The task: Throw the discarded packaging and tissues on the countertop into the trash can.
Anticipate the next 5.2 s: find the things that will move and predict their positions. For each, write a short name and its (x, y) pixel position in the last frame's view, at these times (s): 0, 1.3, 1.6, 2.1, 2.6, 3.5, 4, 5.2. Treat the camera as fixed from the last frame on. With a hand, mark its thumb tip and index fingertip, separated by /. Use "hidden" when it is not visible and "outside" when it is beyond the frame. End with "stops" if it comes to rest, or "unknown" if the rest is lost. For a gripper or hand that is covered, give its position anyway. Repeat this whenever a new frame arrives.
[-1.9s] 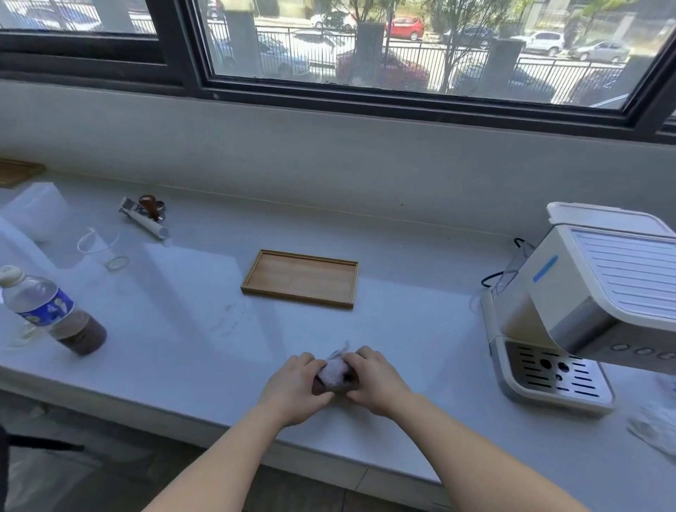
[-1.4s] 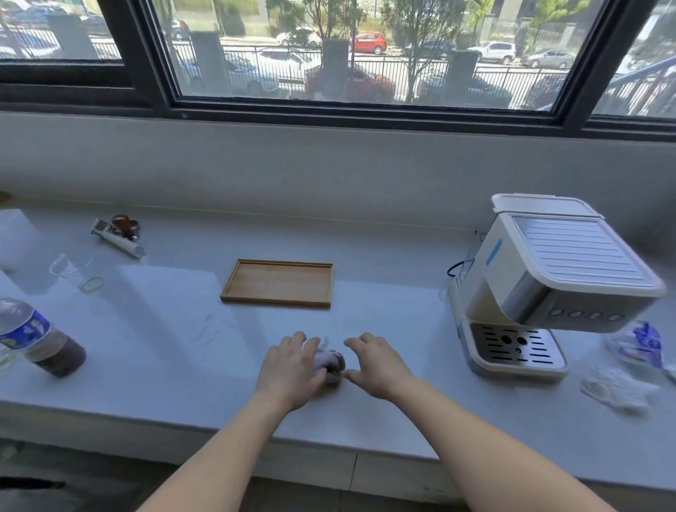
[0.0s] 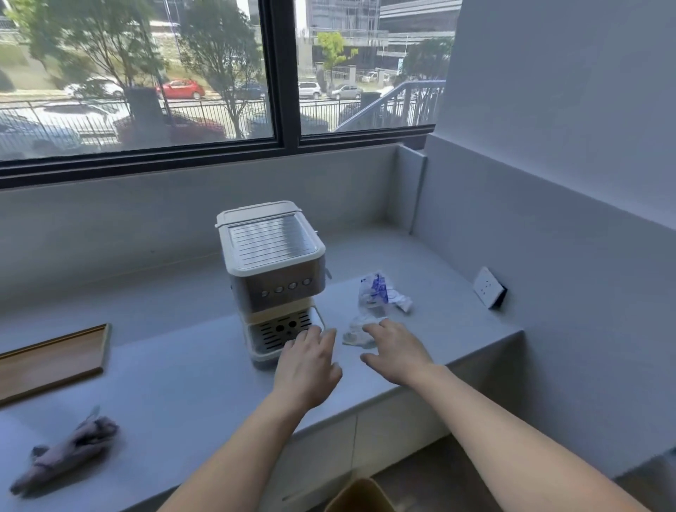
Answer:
large crumpled white tissue: (359, 334) (367, 330) (354, 335) (332, 383) (341, 488) outside outside outside
blue and white plastic wrapper: (373, 291) (371, 290) (361, 301) (359, 329) (366, 444) outside outside outside
left hand: (335, 360)/(332, 335) (368, 329)/(362, 330) (363, 328)/(361, 338) (344, 384)/(342, 384) (355, 501)/(362, 504) outside outside (392, 492)/(370, 461)
right hand: (362, 352)/(365, 326) (378, 299)/(374, 289) (386, 294)/(387, 296) (383, 330)/(382, 335) (400, 452)/(395, 455) outside outside (426, 445)/(414, 428)

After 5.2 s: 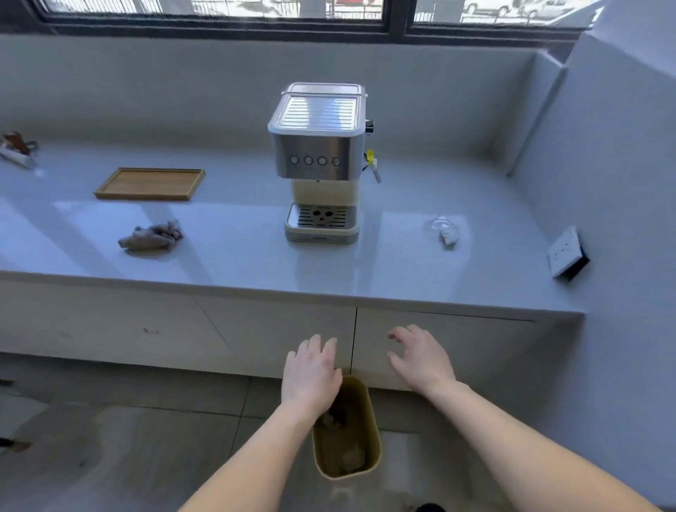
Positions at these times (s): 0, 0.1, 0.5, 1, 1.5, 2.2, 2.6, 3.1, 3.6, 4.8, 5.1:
small crumpled white tissue: (449, 238) (449, 238) (449, 238) (449, 238) (449, 233) (455, 237) (442, 234) (429, 235) (403, 283) (357, 411) (351, 419)
clear plastic lid: (441, 226) (441, 226) (441, 226) (441, 226) (441, 226) (430, 217) (413, 215) (385, 223) (346, 272) (330, 415) (331, 433)
left hand: (339, 363)/(333, 334) (338, 353)/(335, 325) (358, 310)/(359, 288) (413, 257)/(408, 239) (430, 233)/(432, 213) (401, 244)/(415, 236) (386, 242)/(399, 234) (365, 258)/(374, 251) (330, 300)/(327, 303) (318, 446)/(320, 442) (324, 448)/(327, 448)
right hand: (390, 349)/(389, 333) (399, 338)/(397, 323) (430, 304)/(431, 292) (460, 246)/(464, 241) (443, 237)/(461, 238) (468, 243)/(469, 248) (458, 241)/(457, 245) (447, 244)/(446, 248) (419, 294)/(419, 299) (371, 417)/(372, 420) (362, 425)/(364, 427)

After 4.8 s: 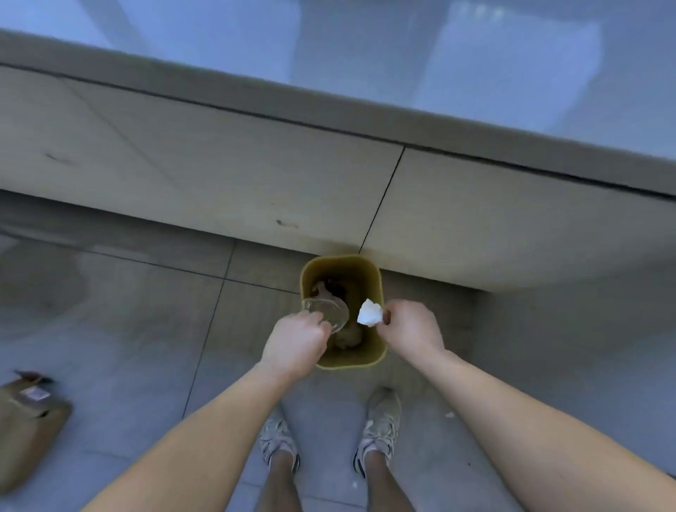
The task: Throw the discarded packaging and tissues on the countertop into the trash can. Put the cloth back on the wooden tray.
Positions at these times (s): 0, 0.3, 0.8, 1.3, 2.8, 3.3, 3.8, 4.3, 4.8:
small crumpled white tissue: (370, 314) (356, 315) (356, 307) (346, 314) hidden hidden hidden hidden hidden
left hand: (307, 351)/(311, 349) (316, 343)/(320, 342) (323, 330)/(328, 329) (321, 330)/(322, 329) outside unknown
right hand: (388, 324)/(390, 329) (370, 322)/(372, 326) (368, 311)/(368, 317) (364, 309)/(364, 313) outside unknown

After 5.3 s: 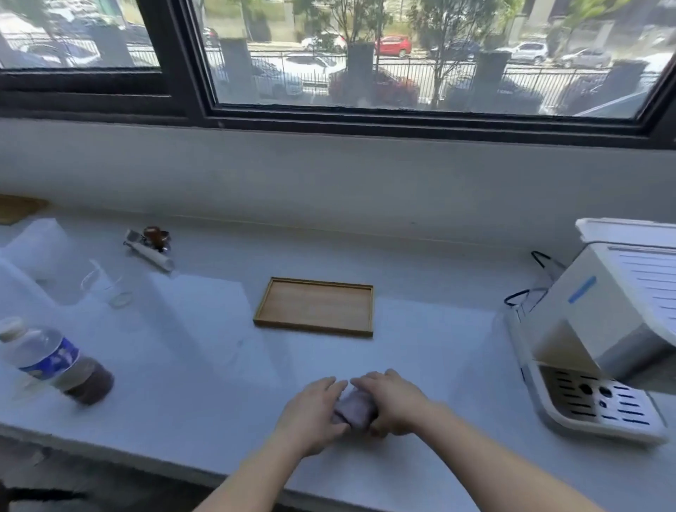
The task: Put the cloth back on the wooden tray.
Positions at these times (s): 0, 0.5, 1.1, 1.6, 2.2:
gray cloth: (356, 409) (345, 377) (329, 290) (333, 302) (333, 299)
left hand: (344, 421)/(346, 390) (322, 377)/(322, 375) (309, 290)/(317, 289) (315, 303)/(324, 301) (314, 289)/(325, 280)
right hand: (376, 427)/(356, 386) (362, 387)/(359, 380) (341, 296)/(340, 290) (342, 307)/(343, 300) (336, 296)/(343, 280)

